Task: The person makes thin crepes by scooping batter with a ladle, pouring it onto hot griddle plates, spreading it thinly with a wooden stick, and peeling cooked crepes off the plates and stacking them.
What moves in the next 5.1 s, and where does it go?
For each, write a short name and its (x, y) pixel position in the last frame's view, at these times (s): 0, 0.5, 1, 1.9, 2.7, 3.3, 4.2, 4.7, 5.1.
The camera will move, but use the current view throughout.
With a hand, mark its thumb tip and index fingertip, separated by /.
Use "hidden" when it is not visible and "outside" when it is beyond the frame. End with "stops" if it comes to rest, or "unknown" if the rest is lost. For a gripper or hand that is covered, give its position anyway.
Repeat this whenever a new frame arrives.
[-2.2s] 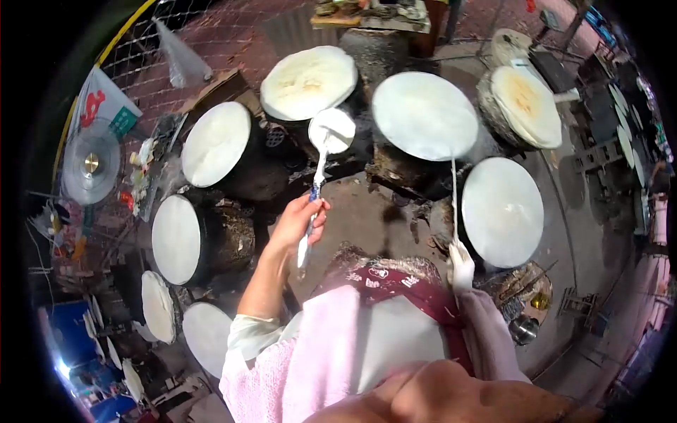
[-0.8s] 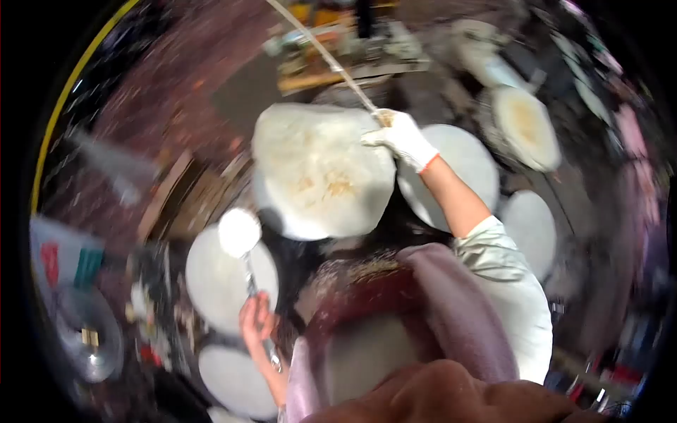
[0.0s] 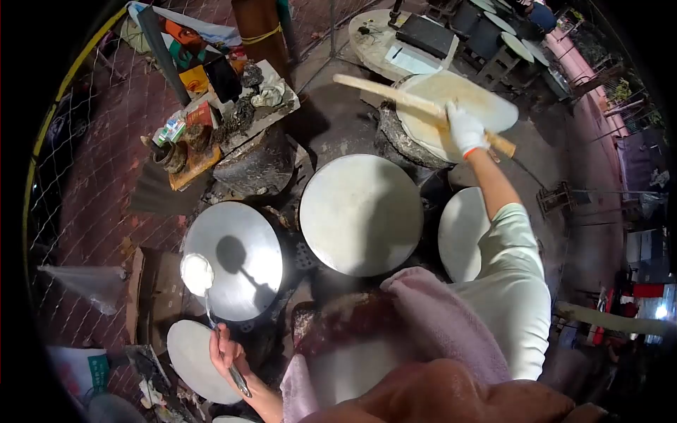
metal ladle with blue handle: (210, 315) (208, 303) (227, 254) (201, 342) (212, 366) (227, 367) (220, 352) (241, 346) (233, 356)
long flat wooden stick: (423, 107) (417, 136) (269, 220) (229, 283) (230, 266) (221, 246) (230, 273) (242, 280) (244, 302)
cooked crepe with brown spots: (460, 106) (441, 113) stops
left hand: (209, 333)/(219, 328) (205, 318)/(218, 312) (238, 263)/(232, 266) (219, 357)/(220, 356) (228, 374)/(230, 374) (244, 372)/(244, 373) (233, 356)/(234, 360) (254, 361)/(249, 360) (247, 370)/(245, 367)
right hand: (455, 118)/(451, 107) (445, 144)/(443, 133) (303, 251)/(306, 237) (237, 295)/(241, 296) (252, 273)/(253, 268) (248, 242)/(248, 239) (251, 247)/(249, 245) (266, 255)/(258, 253) (263, 317)/(265, 319)

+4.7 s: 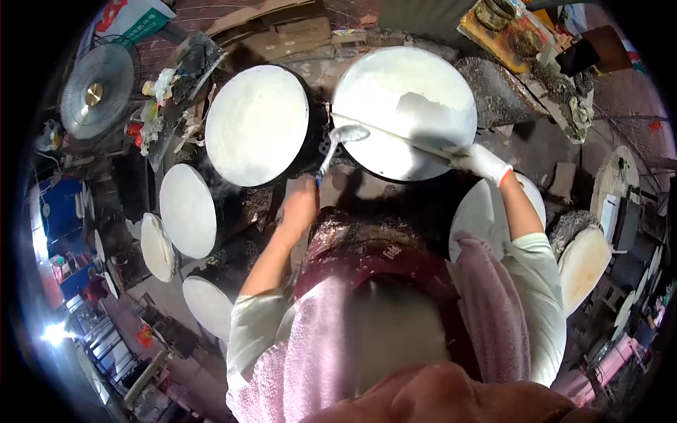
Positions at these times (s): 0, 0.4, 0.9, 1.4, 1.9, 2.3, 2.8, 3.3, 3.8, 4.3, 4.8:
metal ladle with blue handle: (324, 169) (317, 174) (244, 205) (257, 215) (274, 229) (264, 247) (273, 216) (283, 199) (303, 197) (372, 134) (362, 158)
long flat wooden stick: (407, 142) (393, 160) (389, 171) (379, 176) (433, 165) (473, 104) (442, 181) (459, 161) (432, 158) (430, 193) (386, 185)
left hand: (314, 193)/(311, 187) (309, 199)/(308, 193) (250, 227)/(252, 227) (270, 235)/(272, 235) (290, 250)/(292, 249) (281, 263)/(283, 263) (287, 237)/(289, 239) (295, 225)/(296, 223) (312, 220)/(315, 222) (377, 139)/(379, 146) (368, 156)/(370, 158)
right hand: (455, 166)/(447, 152) (388, 190)/(381, 190) (377, 183)/(376, 190) (390, 206)/(396, 205) (437, 201)/(444, 191) (477, 114)/(492, 110) (432, 212)/(431, 208) (448, 197)/(449, 189) (442, 194)/(442, 187) (419, 224)/(428, 216) (391, 212)/(388, 208)

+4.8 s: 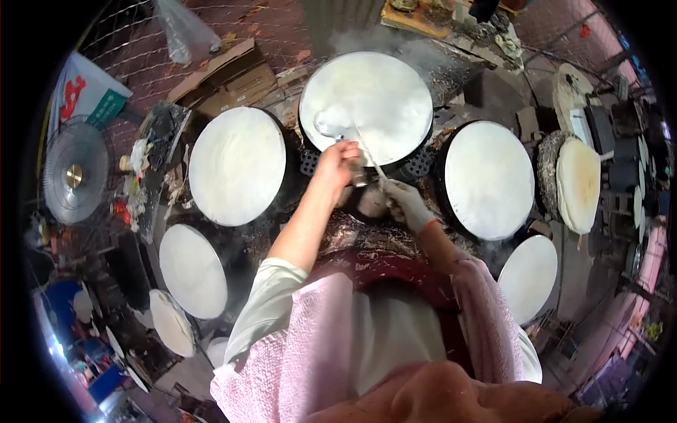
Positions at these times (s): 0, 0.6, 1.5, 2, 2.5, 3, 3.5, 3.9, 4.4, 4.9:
metal ladle with blue handle: (344, 146) (271, 274) outside outside outside outside outside outside (320, 421) (307, 386)
long flat wooden stick: (373, 164) (395, 159) (208, 347) (202, 377) (221, 420) (176, 402) (174, 377) (191, 353) (240, 396) (302, 380)
pale cooked crepe: (218, 351) (218, 351) (218, 351) (245, 376) (246, 411) (218, 383) (158, 359) (172, 337) (172, 331) (172, 331)
left hand: (348, 142)/(351, 143) (276, 286)/(286, 284) outside outside outside outside outside outside outside (312, 388)/(317, 389)
right hand: (387, 185)/(383, 186) (405, 179)/(404, 171) (223, 351)/(219, 341) (217, 365)/(209, 362) (236, 416)/(226, 414) (187, 396)/(183, 392) (166, 369)/(166, 370) (190, 348)/(184, 345) (256, 394)/(244, 393) (326, 389)/(314, 381)

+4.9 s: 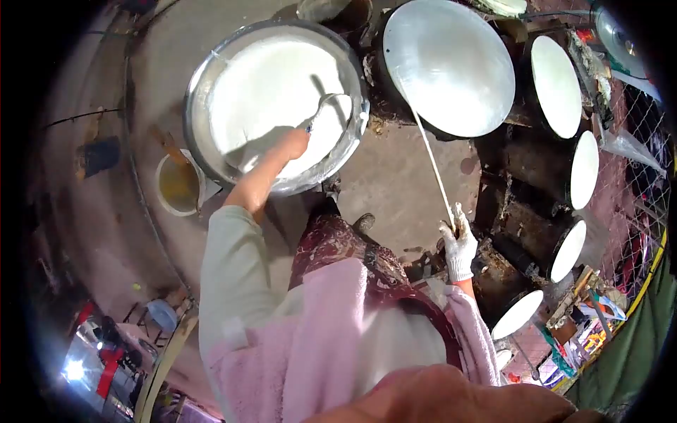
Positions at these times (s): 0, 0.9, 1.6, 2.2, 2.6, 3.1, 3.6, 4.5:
metal ladle with blue handle: (311, 125) (255, 320) (486, 98) (503, 61) (431, 37) (381, 90) (376, 134) (374, 167)
long flat wooden stick: (435, 169) (456, 263) (514, 184) (529, 106) (533, 98) (514, 81) (494, 74) (498, 70)
left hand: (310, 136)/(302, 143) (246, 324)/(283, 335) (474, 87)/(483, 113) (508, 80)/(498, 73) (437, 69)/(428, 66) (397, 124)/(395, 131) (395, 159)/(394, 165) (395, 187)/(391, 193)
right hand: (443, 225)/(458, 207) (446, 308)/(460, 291) (496, 229)/(507, 215) (525, 147)/(534, 135) (537, 137)/(536, 131) (522, 124)/(515, 118) (517, 113)/(509, 107) (535, 97)/(527, 89)

